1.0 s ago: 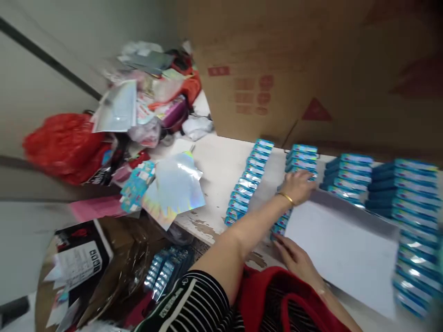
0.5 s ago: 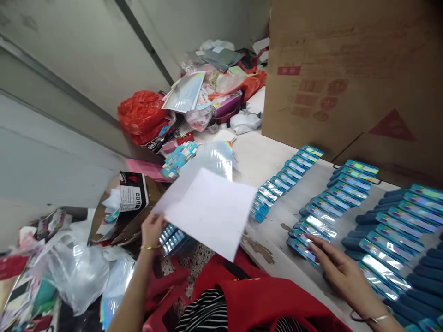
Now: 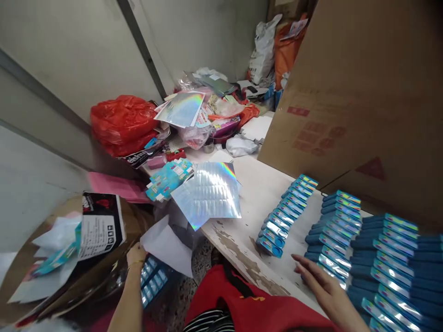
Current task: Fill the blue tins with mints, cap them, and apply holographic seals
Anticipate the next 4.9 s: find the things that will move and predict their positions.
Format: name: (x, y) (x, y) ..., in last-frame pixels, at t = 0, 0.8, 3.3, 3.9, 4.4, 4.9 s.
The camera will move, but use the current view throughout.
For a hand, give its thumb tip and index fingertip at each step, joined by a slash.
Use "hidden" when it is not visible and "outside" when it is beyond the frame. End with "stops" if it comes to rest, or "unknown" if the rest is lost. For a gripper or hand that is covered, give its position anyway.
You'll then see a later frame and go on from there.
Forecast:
holographic sticker sheet: (214, 191) (211, 187) (209, 173) (212, 186) stops
left hand: (144, 245)/(146, 243) (197, 158)/(197, 159) (204, 142)/(198, 143) (234, 155)/(236, 156) (234, 159)/(236, 160) (230, 158)/(231, 154)
right hand: (299, 267)/(290, 257) (259, 241)/(258, 237) (245, 157)/(245, 165) (236, 153)/(237, 159) (237, 154)/(239, 161) (237, 156)/(238, 163)

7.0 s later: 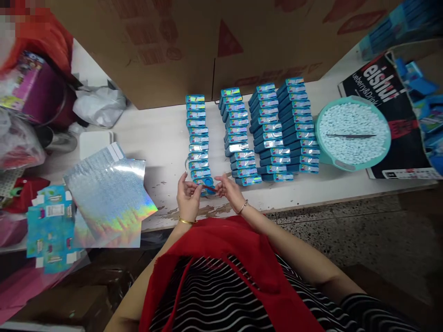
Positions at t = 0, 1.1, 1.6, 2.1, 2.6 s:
left hand: (202, 186)/(187, 173) (201, 183)/(186, 167) (201, 181)/(184, 168) (203, 191)/(201, 193) (203, 191)/(202, 194)
right hand: (222, 174)/(214, 181) (215, 179)/(214, 183) (217, 177)/(220, 171) (222, 184)/(222, 190) (219, 187)/(223, 194)

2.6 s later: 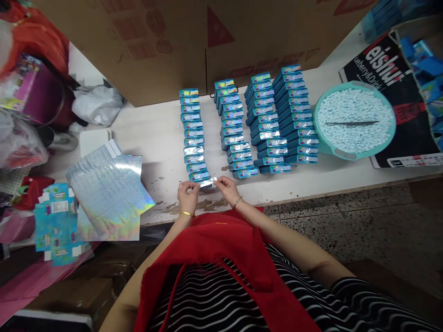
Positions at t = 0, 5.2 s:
right hand: (213, 179)/(218, 187) (219, 220)/(219, 218)

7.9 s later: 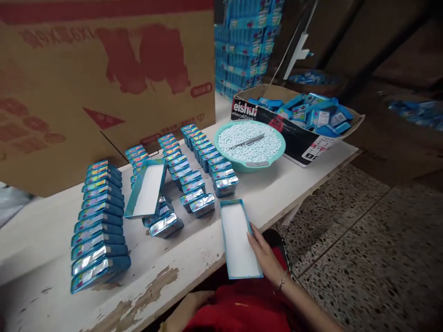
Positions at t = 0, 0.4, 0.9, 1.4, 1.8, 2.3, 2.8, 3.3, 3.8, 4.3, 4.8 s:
teal cardboard tray: (239, 239) (232, 231) (235, 229) (234, 230) (229, 248) (225, 246) (223, 245) (222, 243) (217, 233) stops
bunch of blue tins: (197, 196) (197, 196) (198, 193) (200, 191) (218, 212) (218, 213) (208, 206) stops
bunch of blue tins: (184, 173) (184, 173) (184, 173) (184, 173) (184, 173) (184, 173) (187, 175) (194, 175) (232, 256) (231, 245) (233, 245)
left hand: (210, 304)/(210, 284) (210, 210)/(188, 192) (212, 207)/(200, 180) (208, 209)/(202, 178) (225, 231)/(212, 187) (226, 229)/(224, 194) (200, 185)/(185, 161) (200, 184)/(185, 153) (230, 280)/(213, 231) (229, 266)/(224, 222) (230, 270)/(232, 242)
right hand: (249, 234)/(246, 221) (240, 234)/(242, 214) (244, 236)/(243, 215) (249, 241)/(243, 215) (242, 247)/(234, 222) (237, 246)/(231, 223) (229, 244)/(230, 224) (234, 240)/(228, 225) (229, 233)/(221, 217) (237, 239)/(227, 221) (238, 239)/(228, 222)

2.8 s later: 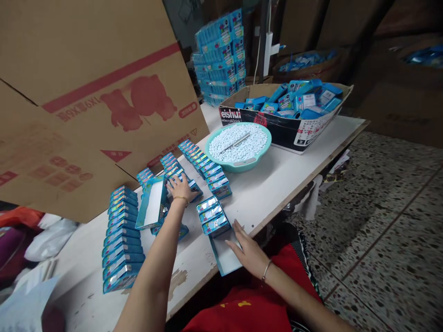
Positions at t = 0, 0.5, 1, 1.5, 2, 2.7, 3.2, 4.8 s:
teal cardboard tray: (221, 244) (220, 241) (215, 233) (216, 234) (216, 232) (215, 232) (216, 227) hidden
bunch of blue tins: (187, 186) (188, 185) (217, 249) (220, 241) (221, 240) (221, 243) (219, 237) hidden
left hand: (199, 192)/(183, 174) (194, 192)/(177, 168) (220, 272)/(196, 229) (223, 261)/(213, 222) (221, 264)/(221, 239) (222, 268)/(222, 245) (225, 262)/(225, 241) outside
right hand: (227, 242)/(230, 224) (232, 238)/(228, 226) (227, 233)/(219, 219) (234, 237)/(224, 221) (236, 237)/(225, 222) (239, 244)/(225, 227) (242, 251)/(231, 230) unknown

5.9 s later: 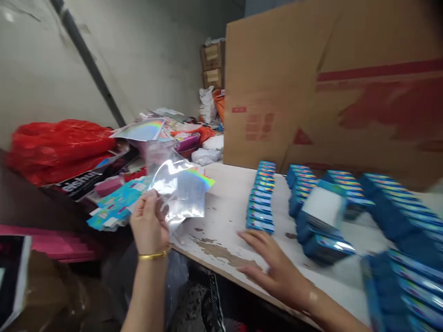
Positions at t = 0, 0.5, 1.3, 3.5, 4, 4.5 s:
clear plastic bag: (165, 175) (377, 204) hidden outside (437, 303) outside
left hand: (154, 191)/(156, 197) (387, 233)/(367, 218) unknown
right hand: (247, 272)/(241, 238) outside/(430, 287) unknown

